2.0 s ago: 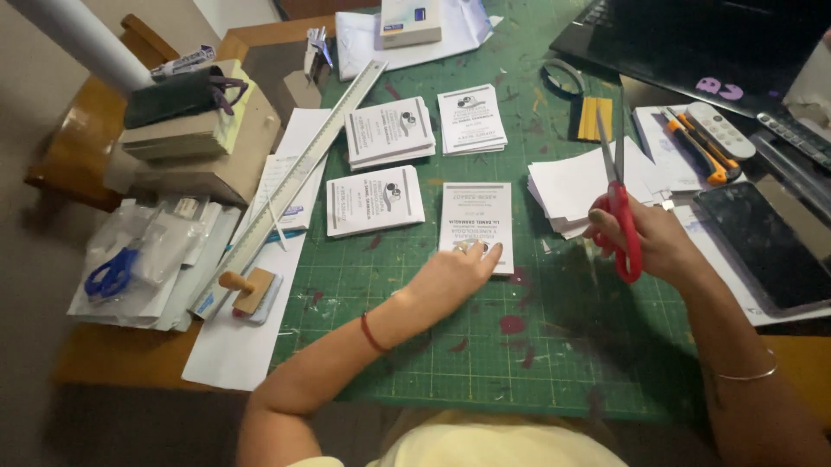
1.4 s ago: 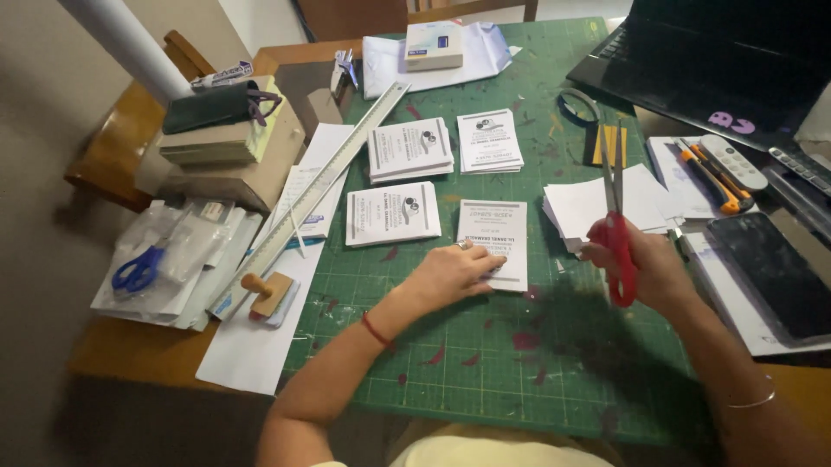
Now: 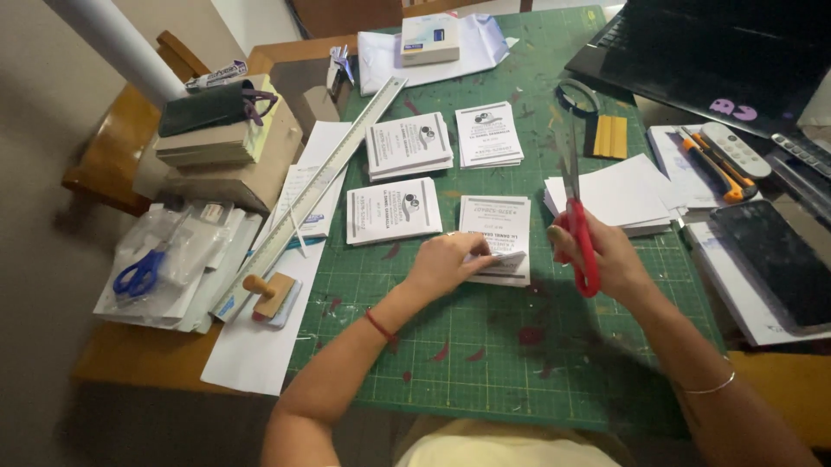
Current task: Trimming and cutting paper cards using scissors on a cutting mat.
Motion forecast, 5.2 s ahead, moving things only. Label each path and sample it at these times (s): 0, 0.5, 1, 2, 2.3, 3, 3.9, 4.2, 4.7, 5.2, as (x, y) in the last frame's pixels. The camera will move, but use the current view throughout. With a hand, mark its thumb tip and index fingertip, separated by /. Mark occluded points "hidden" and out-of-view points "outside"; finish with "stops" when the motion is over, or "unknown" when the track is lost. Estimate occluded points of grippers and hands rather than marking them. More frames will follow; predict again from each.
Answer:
red-handled scissors: (575, 217) (584, 211) (588, 210) (595, 207) (580, 223) (547, 249) (660, 209) (691, 195) (686, 191) (673, 185)
folded printed paper card: (496, 240) (493, 237) (493, 237) (491, 238) (498, 207) (497, 252) (527, 251) (524, 253) (509, 276) (504, 257)
left hand: (494, 260)/(484, 255) (582, 458)/(677, 402) (547, 309)/(563, 247) (489, 242)/(488, 218) (462, 206)/(453, 185) (491, 237)/(498, 202) (473, 241)/(493, 235) (464, 249)/(502, 235) (490, 264)/(502, 229) (467, 250)/(495, 231)
right hand: (554, 232)/(553, 229) (560, 228)/(557, 229) (564, 234)/(561, 223) (565, 225)/(570, 213) (542, 250)/(555, 219) (539, 280)/(537, 260) (610, 237)/(619, 205) (627, 221)/(650, 186) (628, 220)/(633, 197) (618, 207)/(637, 185)

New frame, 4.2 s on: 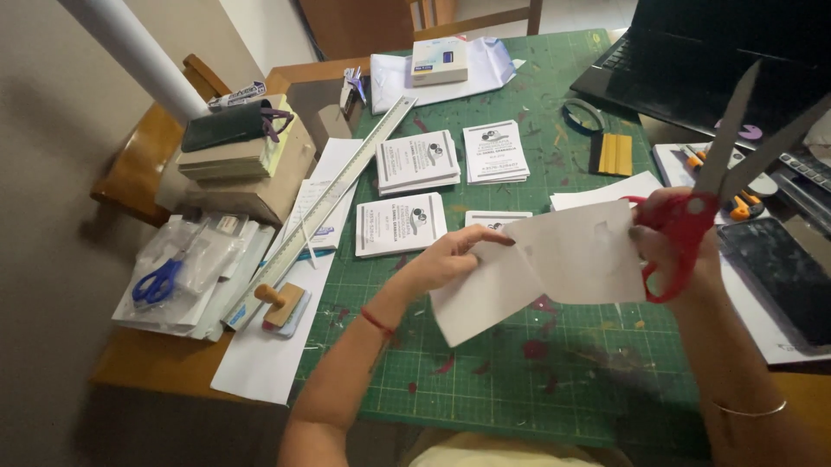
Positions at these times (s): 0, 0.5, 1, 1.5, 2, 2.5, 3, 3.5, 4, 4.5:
red-handled scissors: (697, 208) (692, 204) (680, 199) (569, 273) (552, 282) (548, 281) (549, 281) (551, 276) stops
folded printed paper card: (532, 263) (517, 286) (512, 267) (473, 219) (490, 238) (495, 240) (495, 241) (493, 241) (504, 247) (499, 252)
left hand: (473, 260)/(511, 246) (498, 274)/(510, 241) (476, 260)/(504, 242) (445, 221)/(456, 181) (456, 253)/(471, 195) (461, 255)/(476, 195) (458, 258)/(474, 199) (460, 253)/(474, 194) (468, 259)/(482, 200) (470, 261)/(489, 200)
right hand: (635, 234)/(657, 199) (635, 232)/(640, 210) (626, 220)/(644, 198) (562, 300)/(558, 286) (547, 313)/(547, 296) (541, 310)/(546, 299) (544, 306)/(549, 304) (550, 302)/(552, 301) (553, 298)/(554, 298) (558, 300)/(560, 298)

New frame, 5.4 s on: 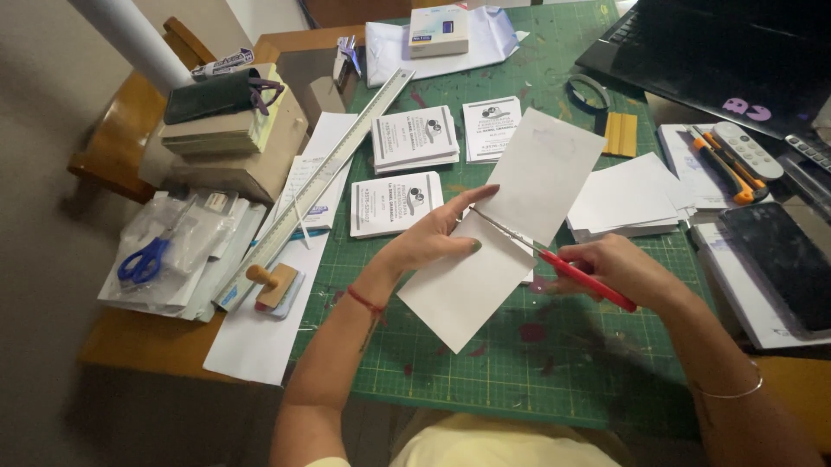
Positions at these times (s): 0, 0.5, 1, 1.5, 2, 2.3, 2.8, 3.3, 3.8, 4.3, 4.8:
red-handled scissors: (551, 258) (593, 215) (671, 185) (658, 193) (597, 211) (638, 202) (623, 206) (595, 215) (645, 200) (665, 203) (656, 205)
folded printed paper card: (500, 233) (495, 215) (530, 256) (537, 259) (551, 272) (567, 248) (552, 227) (549, 235) (574, 212) (587, 195) (586, 189)
left hand: (475, 247)/(495, 183) (465, 233)/(477, 164) (489, 250)/(515, 206) (476, 220)/(477, 173) (499, 233)/(488, 173) (516, 247)/(520, 211) (496, 226)/(508, 202) (511, 238)/(520, 213) (513, 241)/(520, 222) (509, 233)/(522, 231) (507, 226)/(520, 227)
right hand: (555, 284)/(555, 281) (578, 226)/(572, 238) (652, 195)/(622, 203) (607, 220)/(600, 221) (558, 238)/(561, 228) (585, 220)/(587, 223) (579, 223)/(585, 217) (567, 230)/(579, 224) (596, 212)/(600, 204) (610, 211)/(620, 192) (604, 217)/(613, 201)

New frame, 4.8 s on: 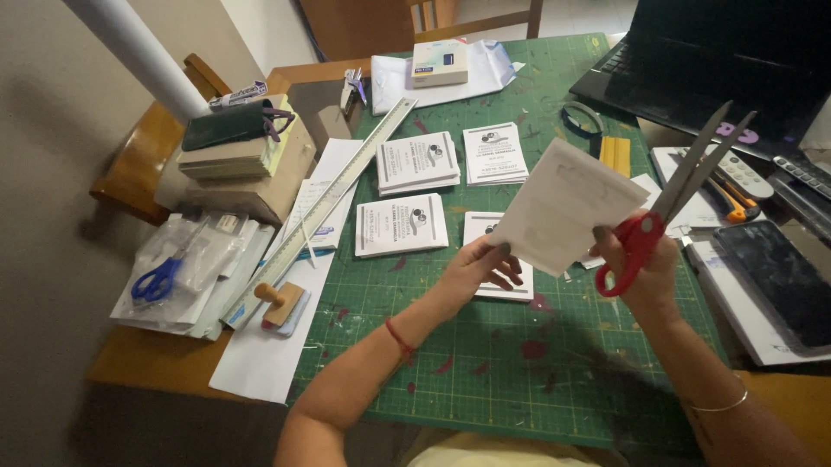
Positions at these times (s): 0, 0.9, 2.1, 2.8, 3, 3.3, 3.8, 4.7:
red-handled scissors: (649, 224) (631, 213) (800, 192) (767, 189) (708, 195) (652, 213) (613, 226) (596, 236)
folded printed paper card: (566, 208) (529, 214) (615, 192) (624, 207) stops
folded printed paper card: (491, 232) (491, 232) (491, 232) (491, 232) (491, 232) (491, 232) (491, 232) (508, 233)
left hand: (507, 246)/(520, 247) (471, 225)/(470, 216) (541, 207)/(534, 220) (556, 218)/(546, 182) (517, 289)/(516, 233) (504, 297)/(507, 247) (507, 284)/(509, 247) (457, 234)/(451, 198)
right hand: (599, 237)/(608, 221) (595, 229)/(597, 213) (733, 184)/(739, 181) (696, 188)/(706, 183) (654, 205)/(655, 194) (603, 226)/(601, 217) (577, 249)/(575, 237) (558, 254)/(568, 221)

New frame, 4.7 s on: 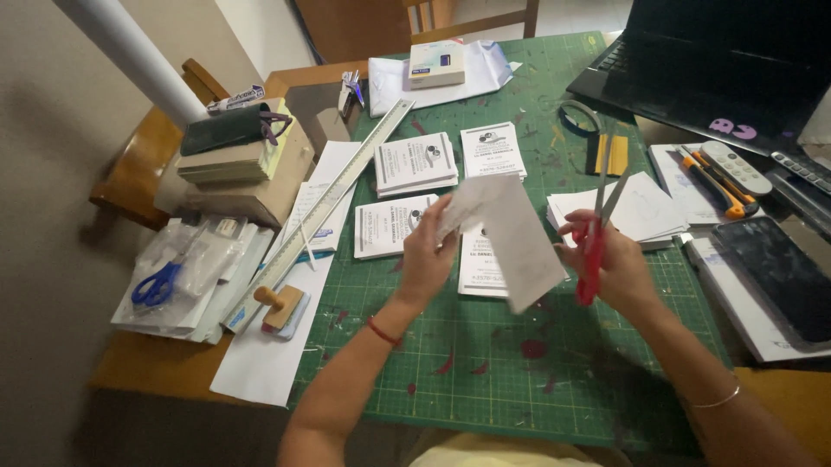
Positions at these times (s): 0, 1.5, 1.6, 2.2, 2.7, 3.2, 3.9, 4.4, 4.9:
red-handled scissors: (595, 233) (653, 227) (649, 233) (627, 234) (616, 236) (608, 219) (556, 271) (548, 273) (548, 272)
folded printed paper card: (506, 231) (556, 223) (549, 228) (541, 255) (535, 252) (513, 220) (487, 225) (499, 233) (499, 232)
left hand: (456, 233)/(450, 197) (455, 235)/(497, 221) (426, 219)/(484, 203) (460, 239)/(492, 228) (481, 266)/(501, 241) (460, 254)/(479, 205) (435, 249)/(455, 197) (446, 256)/(469, 208) (445, 255)/(468, 210)
right hand: (557, 251)/(566, 219) (604, 231)/(617, 200) (602, 233)/(613, 196) (593, 247)/(598, 213) (573, 245)/(582, 220) (572, 241)/(577, 223) (550, 299)/(550, 277) (541, 299)/(546, 288) (543, 297)/(543, 291)

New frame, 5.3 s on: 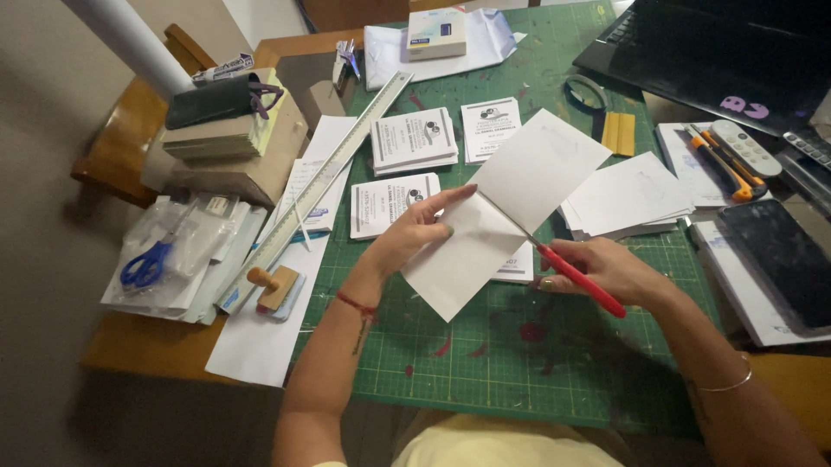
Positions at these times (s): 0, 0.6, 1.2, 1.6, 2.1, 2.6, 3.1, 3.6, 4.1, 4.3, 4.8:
left hand: (445, 239)/(469, 190) (452, 231)/(468, 185) (453, 222)/(462, 181) (456, 226)/(463, 180) (459, 227)/(467, 182) (461, 230)/(467, 188) (459, 227)/(463, 183) (461, 227)/(467, 182) (460, 228)/(467, 184) (460, 228)/(466, 183) (466, 236)/(473, 189)
right hand: (544, 280)/(544, 273) (543, 280)/(545, 276) (544, 281)/(545, 276) (546, 281)/(546, 277) (544, 282)/(545, 276) (544, 283)/(546, 275) (546, 282)/(548, 276) (545, 281)/(546, 276) (547, 279)/(551, 279) (552, 276)/(558, 278) (554, 277)/(559, 281)

